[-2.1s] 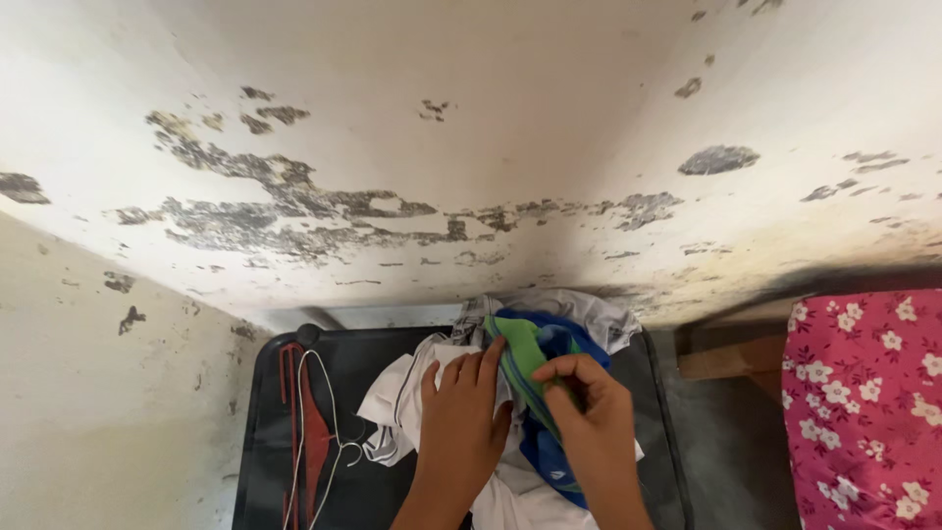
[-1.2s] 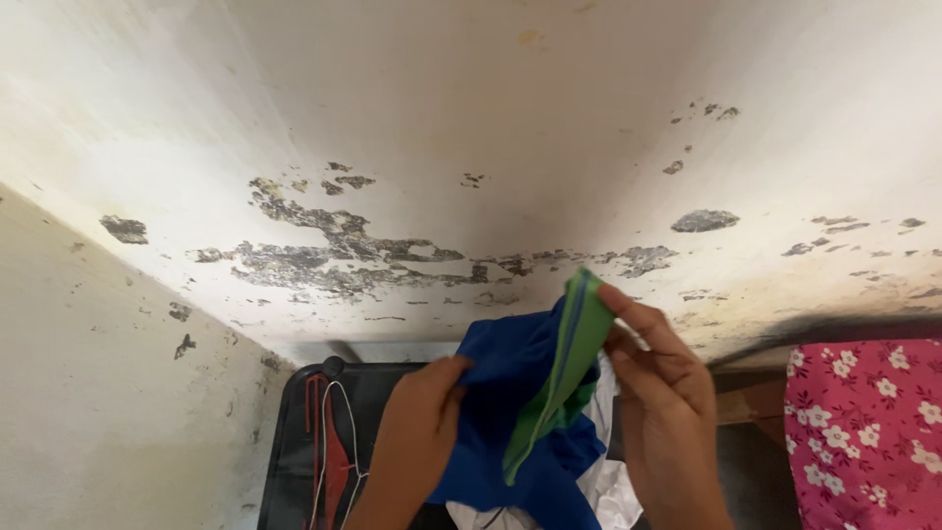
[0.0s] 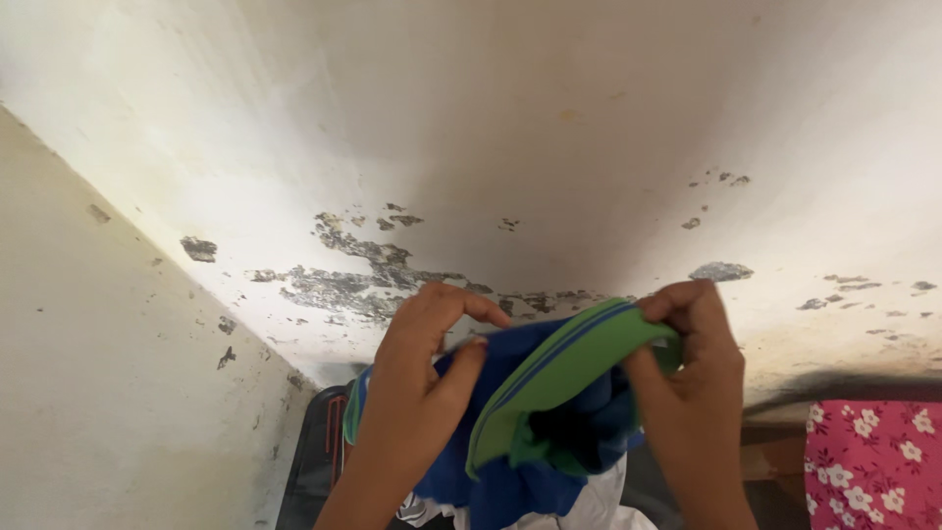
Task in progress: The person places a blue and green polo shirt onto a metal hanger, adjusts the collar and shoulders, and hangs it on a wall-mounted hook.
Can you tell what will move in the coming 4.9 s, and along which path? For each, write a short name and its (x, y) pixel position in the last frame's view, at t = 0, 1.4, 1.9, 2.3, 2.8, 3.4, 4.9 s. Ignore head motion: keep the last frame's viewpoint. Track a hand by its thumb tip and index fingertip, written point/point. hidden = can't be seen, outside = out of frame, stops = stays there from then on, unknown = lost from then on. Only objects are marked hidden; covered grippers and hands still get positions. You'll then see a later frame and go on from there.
blue and green polo shirt: (530, 405) (420, 379) (407, 367) (431, 348) (399, 349) (434, 339) (438, 429)
left hand: (481, 341)/(495, 322) (365, 311)/(372, 274) (354, 293)/(330, 258) (325, 303)/(318, 248) (276, 299)/(281, 249) (314, 287)/(328, 240) (449, 386)/(463, 350)
right hand: (629, 334)/(649, 316) (552, 303)/(545, 272) (550, 269)/(551, 216) (588, 272)/(585, 269) (524, 304)/(548, 238) (583, 258)/(572, 221) (455, 400)/(477, 358)

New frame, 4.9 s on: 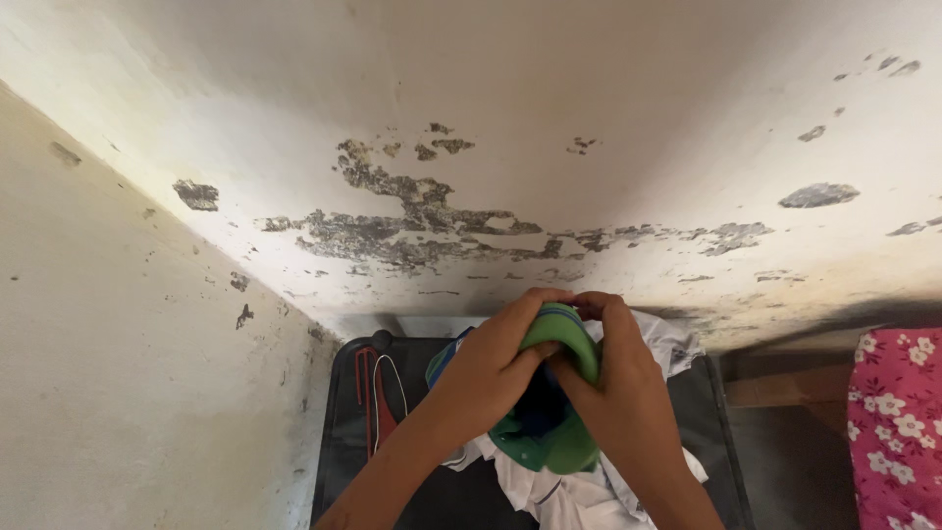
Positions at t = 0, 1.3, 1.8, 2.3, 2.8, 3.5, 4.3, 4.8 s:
blue and green polo shirt: (542, 395) (505, 387) (497, 386) (499, 379) (495, 380) (502, 383) (504, 387) (517, 397)
metal wire hanger: (390, 412) (390, 412) (390, 412) (390, 412) (390, 412) (385, 406) (388, 389) (384, 382)
left hand: (554, 342)/(567, 297) (426, 371)/(424, 338) (397, 389)/(406, 367) (385, 401)/(393, 382) (386, 422)/(383, 414) (398, 428)/(378, 417) (414, 395)/(410, 387) (432, 401)/(408, 382)
right hand: (557, 358)/(581, 305) (592, 378)/(583, 348) (577, 386)/(567, 358) (575, 384)/(566, 359) (569, 385)/(559, 364) (573, 398)/(560, 371) (581, 416)/(574, 385) (599, 418)/(586, 378)

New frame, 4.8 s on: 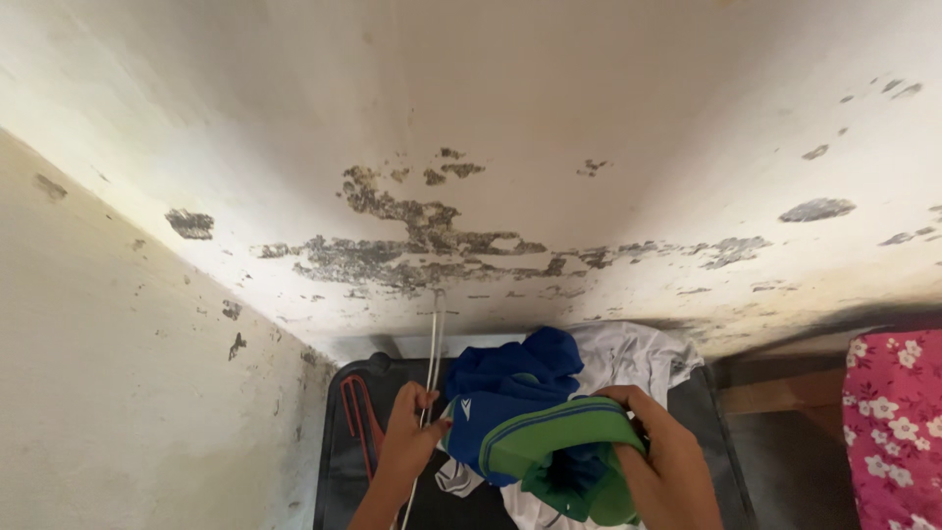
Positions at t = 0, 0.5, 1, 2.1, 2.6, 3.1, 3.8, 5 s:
blue and green polo shirt: (537, 420) (558, 431) (577, 459) (592, 498) outside outside outside outside
metal wire hanger: (427, 412) (467, 406) (506, 410) (571, 395) (631, 378) (689, 332) (736, 332) (825, 352)
left hand: (448, 425)/(425, 408) (474, 435)/(450, 411) (514, 457)/(480, 412) (600, 452)/(548, 410) (639, 485)/(616, 391) outside/(673, 442) (716, 492)/(719, 455) outside/(936, 138)
right hand: (616, 437)/(602, 399) (624, 449)/(610, 403) (664, 458)/(641, 440) (602, 496)/(586, 482) (740, 405)/(695, 455) (845, 375)/(769, 442) outside/(878, 452) outside

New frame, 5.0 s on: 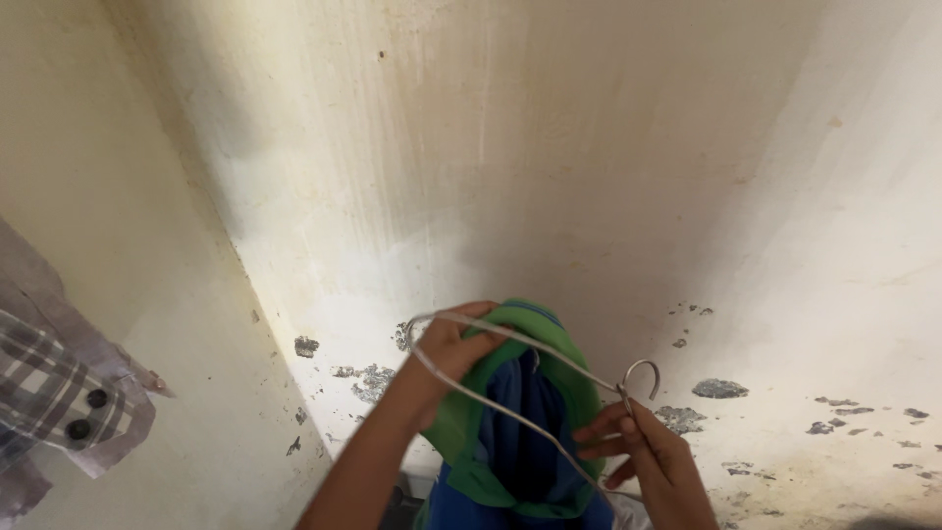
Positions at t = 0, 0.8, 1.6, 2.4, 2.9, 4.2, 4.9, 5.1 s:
blue and green polo shirt: (515, 434) (457, 443) (469, 464) (475, 470) (487, 465) (478, 409) (503, 439) (497, 437)
metal wire hanger: (581, 417) (590, 413) (530, 430) (551, 420) (545, 423) (569, 410) stops
left hand: (507, 331)/(509, 314) (474, 303)/(483, 290) (523, 353)/(535, 340) (546, 375)/(536, 349) (556, 360)/(536, 378) (534, 439)/(539, 383) (521, 398)/(506, 357) (518, 391)/(502, 365)
right hand: (626, 408)/(599, 423) (648, 414)/(635, 411) (573, 429)/(563, 410) (593, 421)/(589, 410) (577, 415)/(577, 426) (600, 397)/(599, 418) (598, 402)/(602, 430) (600, 405)/(595, 427)

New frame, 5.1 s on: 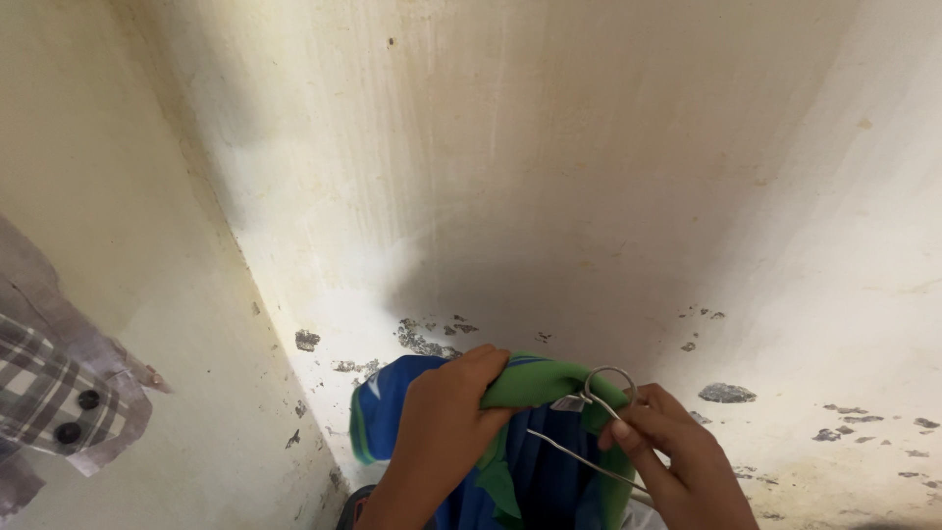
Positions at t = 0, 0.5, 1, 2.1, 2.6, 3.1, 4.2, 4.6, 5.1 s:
blue and green polo shirt: (508, 449) (512, 450) (505, 455) (514, 449) (512, 436) (479, 428) (497, 440) (507, 444) (500, 436)
metal wire hanger: (577, 424) (576, 428) (553, 419) (546, 382) (529, 340) (491, 320) (524, 355) stops
left hand: (530, 401)/(514, 372) (532, 401)/(511, 378) (500, 397)/(480, 371) (494, 361)/(480, 343) (481, 321)/(464, 315) (442, 302)/(421, 298) (487, 342)/(459, 339) (487, 341)/(457, 347) (479, 335)/(456, 345)
right hand: (615, 416)/(608, 438) (670, 426)/(659, 415) (684, 421)/(661, 456) (698, 409)/(697, 402) (672, 341)/(659, 337) (671, 379)/(666, 352) (639, 342)/(624, 346) (627, 334)/(619, 336) (632, 348)/(611, 353)

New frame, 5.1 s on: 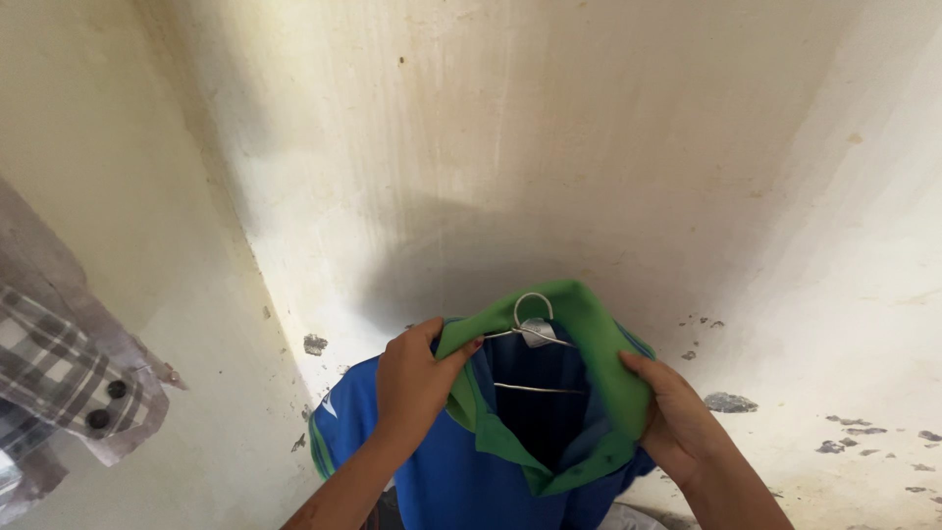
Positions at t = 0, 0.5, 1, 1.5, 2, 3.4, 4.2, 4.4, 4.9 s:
blue and green polo shirt: (500, 434) (500, 433) (506, 441) (520, 450) (527, 448) (516, 453) (515, 447) (513, 444) (514, 436)
metal wire hanger: (523, 361) (526, 356) (534, 373) (536, 375) (542, 386) (519, 398) (522, 395) (524, 392) (540, 378)
left hand: (481, 337)/(459, 346) (482, 339)/(470, 341) (486, 348)/(480, 341) (493, 364)/(479, 355) (451, 346)/(452, 345) (473, 351)/(472, 326) (460, 373)/(493, 327) (500, 368)/(508, 327) (386, 354)/(389, 345)
right hand: (628, 351)/(608, 356) (603, 367)/(606, 356) (612, 360)/(615, 325) (587, 382)/(626, 338) (600, 368)/(611, 369) (566, 399)/(578, 379) (560, 396)/(572, 367) (564, 392)/(576, 362) (590, 381)/(600, 354)

